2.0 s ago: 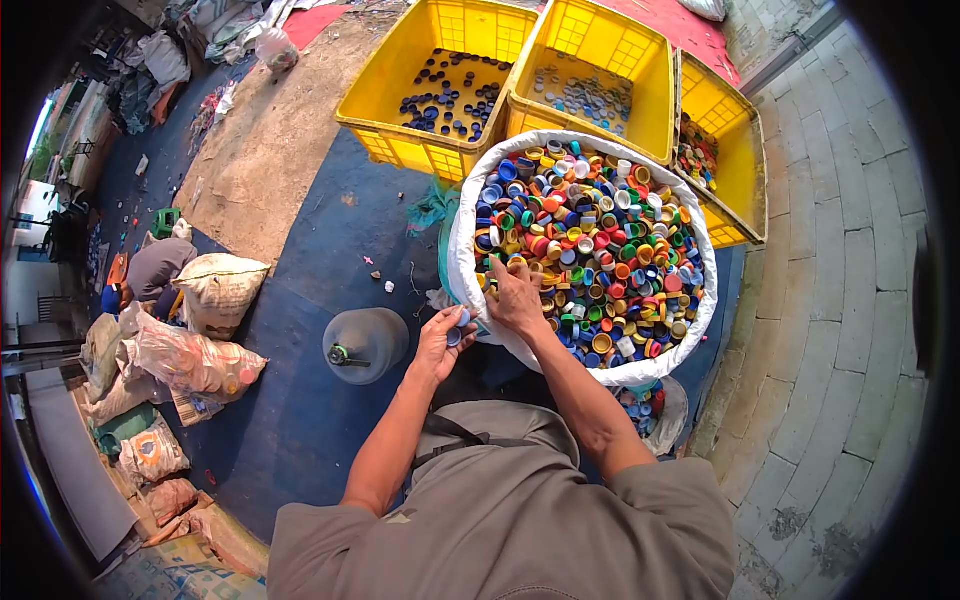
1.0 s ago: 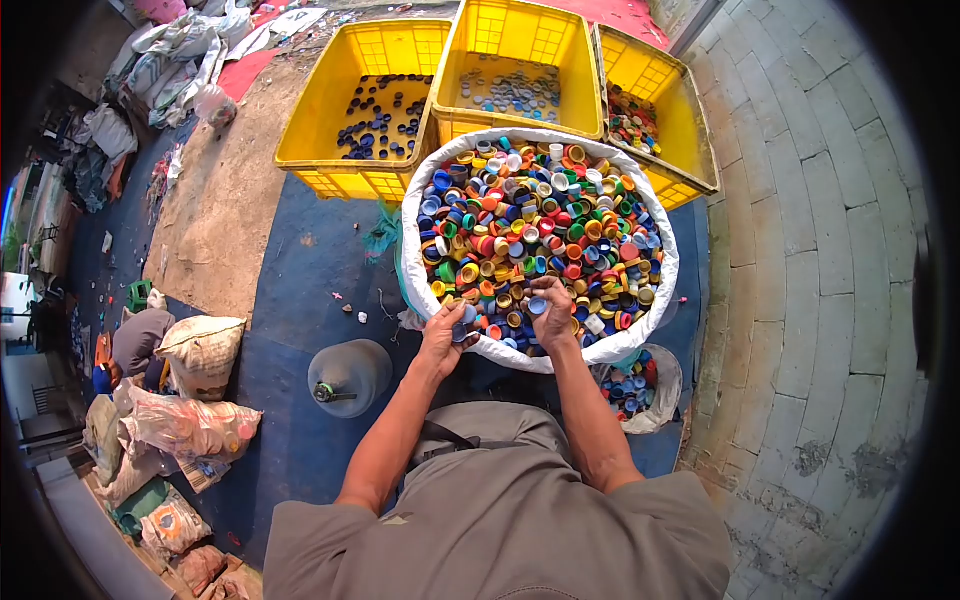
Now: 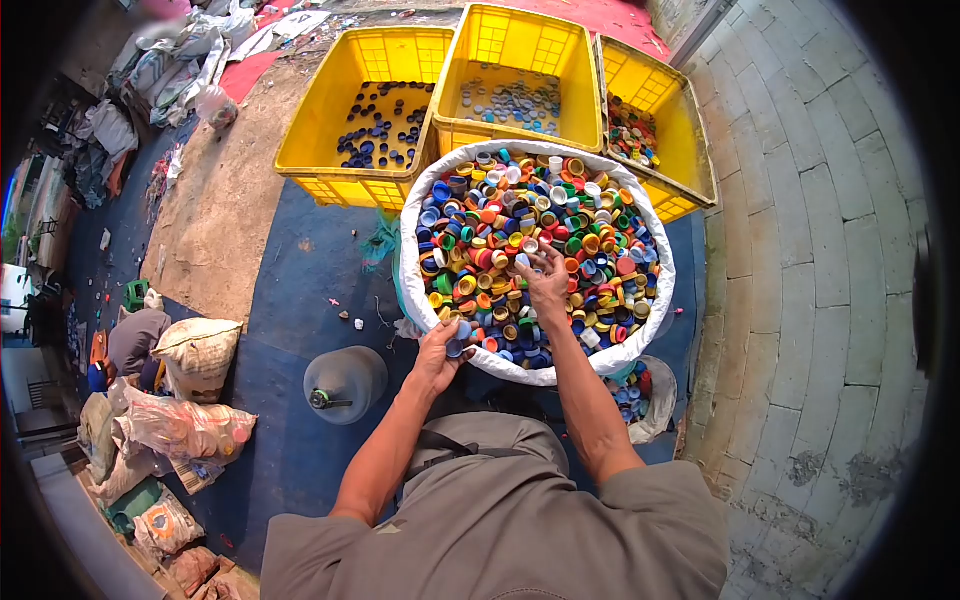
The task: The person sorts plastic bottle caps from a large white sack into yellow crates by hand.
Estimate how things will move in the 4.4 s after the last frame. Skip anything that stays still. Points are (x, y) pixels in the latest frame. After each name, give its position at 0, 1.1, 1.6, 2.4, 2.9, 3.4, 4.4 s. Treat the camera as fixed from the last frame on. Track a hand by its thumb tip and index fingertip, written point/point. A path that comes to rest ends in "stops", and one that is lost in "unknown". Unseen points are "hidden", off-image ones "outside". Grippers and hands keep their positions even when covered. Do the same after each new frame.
bunch of light blue bottle caps: (459, 339) (574, 166) hidden hidden hidden hidden hidden
bunch of light blue bottle caps: (523, 262) (610, 191) hidden hidden hidden hidden hidden
bunch of orange bottle caps: hidden hidden hidden hidden hidden (606, 335) (614, 364)
left hand: (455, 319)/(463, 320) (553, 150)/(578, 155) (479, 252)/(488, 248) (510, 328)/(508, 342) (509, 330)/(506, 338) (561, 285)/(557, 261) (567, 263)/(567, 256)
right hand: (519, 262)/(540, 244) (631, 210)/(613, 188) (616, 289)/(615, 274) (575, 280)/(592, 256) (569, 278)/(586, 253) (616, 336)/(610, 321) (623, 363)/(618, 347)

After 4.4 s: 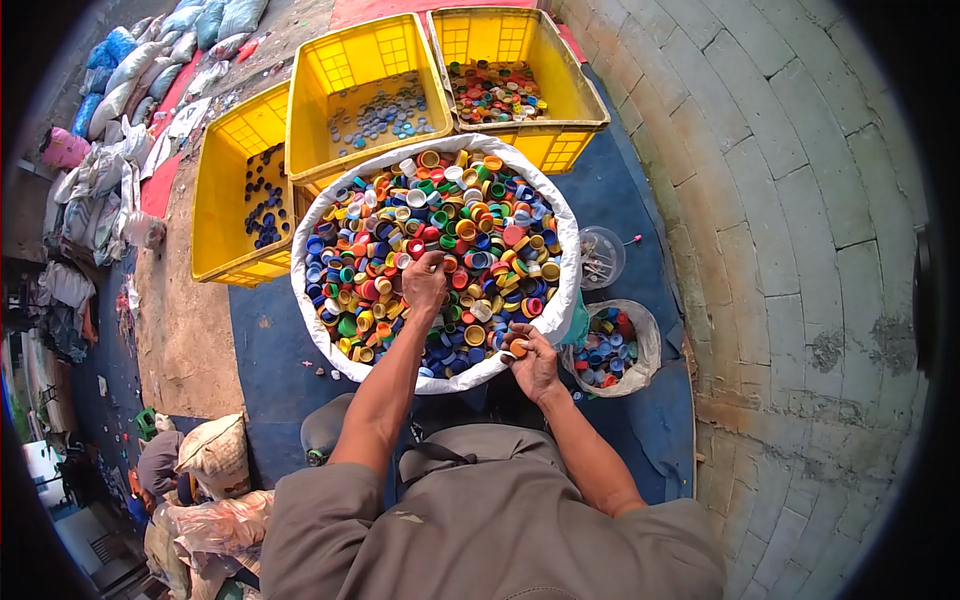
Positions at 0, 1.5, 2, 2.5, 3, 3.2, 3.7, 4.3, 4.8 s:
bunch of orange bottle caps: (518, 348) hidden hidden (510, 324) (515, 320) (515, 318) (531, 277) hidden hidden
bunch of orange bottle caps: hidden hidden hidden hidden (449, 319) (455, 314) (484, 271) hidden hidden
left hand: (443, 261)/(441, 255) (410, 346)/(407, 348) (456, 330)/(460, 313) (468, 323)/(469, 311) (446, 300)/(457, 293) (445, 300)/(464, 292) (476, 254)/(490, 254) (409, 236)/(432, 243) (418, 328)/(429, 332)
right hand: (525, 344)/(517, 327) (460, 287)/(457, 263) (502, 299)/(505, 287) (519, 321)/(520, 307) (524, 309)/(509, 298) (525, 310)/(509, 299) (538, 281)/(530, 270) (554, 247)/(553, 233) (515, 300)/(526, 317)

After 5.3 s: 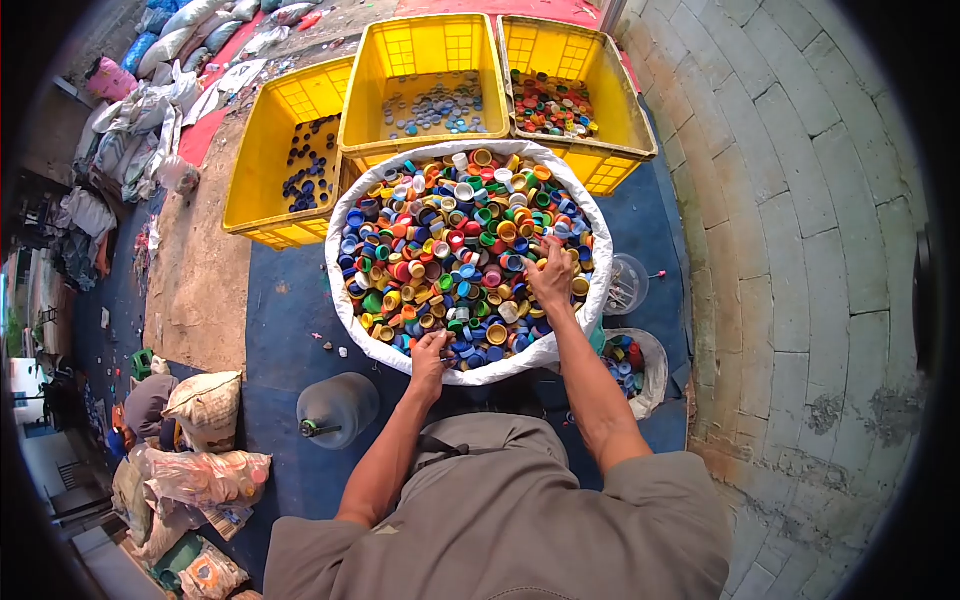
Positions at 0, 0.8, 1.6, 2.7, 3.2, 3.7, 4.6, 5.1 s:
bunch of dark blue bottle caps: hidden hidden hidden hidden hidden hidden (508, 336) (461, 336)
left hand: (444, 331)/(450, 335) (472, 325)/(470, 324) (519, 291)/(518, 281) (444, 309)/(425, 297) (403, 321)/(407, 309) (442, 347)/(437, 331) (445, 330)/(445, 322) (392, 324)/(407, 317)
right hand: (528, 261)/(545, 240) (546, 259)/(554, 250) (572, 345)/(567, 337) (498, 335)/(497, 318) (482, 342)/(480, 316) (483, 326)/(489, 299) (501, 321)/(499, 309) (466, 330)/(457, 319)

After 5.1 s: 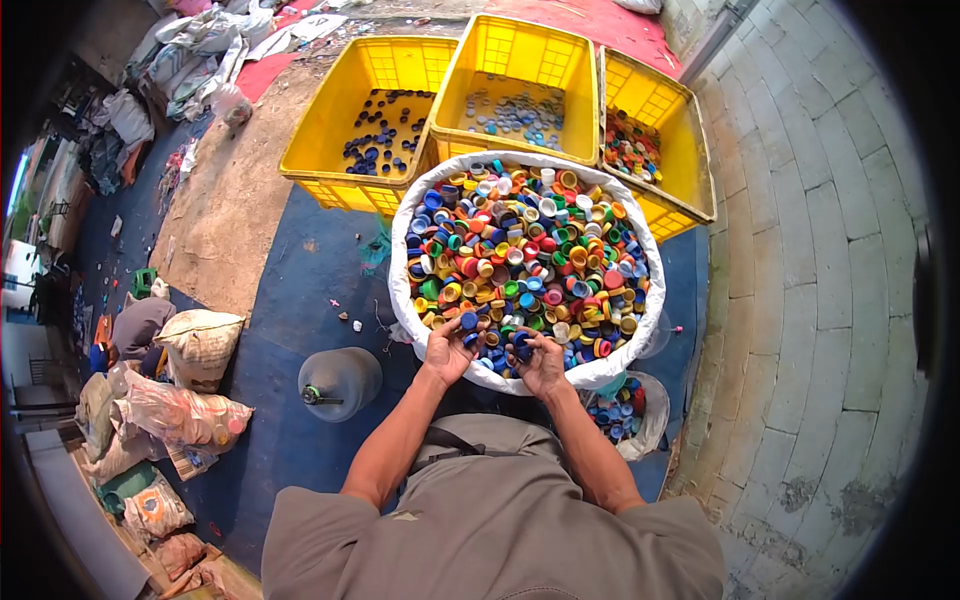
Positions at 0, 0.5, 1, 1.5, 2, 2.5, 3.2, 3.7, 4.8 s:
bunch of dark blue bottle caps: (470, 328) (384, 203) hidden hidden hidden hidden hidden hidden hidden
bunch of dark blue bottle caps: (522, 345) (416, 207) hidden hidden hidden hidden hidden hidden hidden
bunch of red and orange bottle caps: hidden hidden hidden hidden hidden (476, 275) (429, 336) (413, 361) hidden
left hand: (457, 316)/(472, 314) (368, 198)/(382, 191) (358, 232)/(374, 233) (466, 304)/(458, 294) (462, 280)/(478, 245) (489, 284)/(472, 257) (417, 322)/(438, 317) (408, 335)/(420, 334) (473, 316)/(465, 295)
right hand: (530, 341)/(520, 328) (438, 215)/(420, 204) (462, 293)/(462, 279) (540, 338)/(539, 321) (555, 360)/(556, 344) (544, 363)/(546, 348) (477, 286)/(488, 266) (454, 270)/(479, 247) (558, 344)/(544, 331)

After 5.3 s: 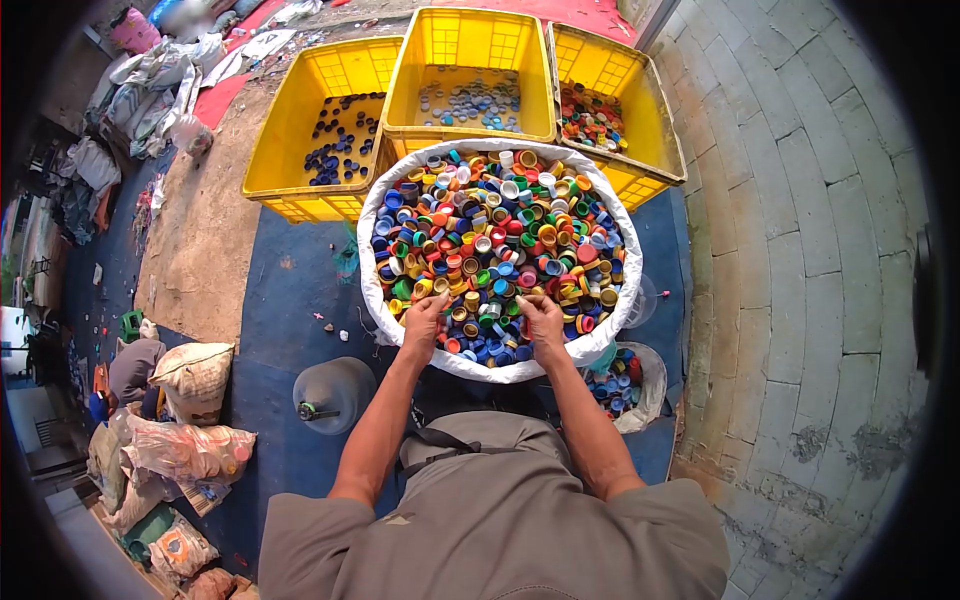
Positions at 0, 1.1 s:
left hand: (446, 295)/(450, 303) (465, 296)/(483, 294)
right hand: (520, 298)/(522, 298) (560, 265)/(553, 256)

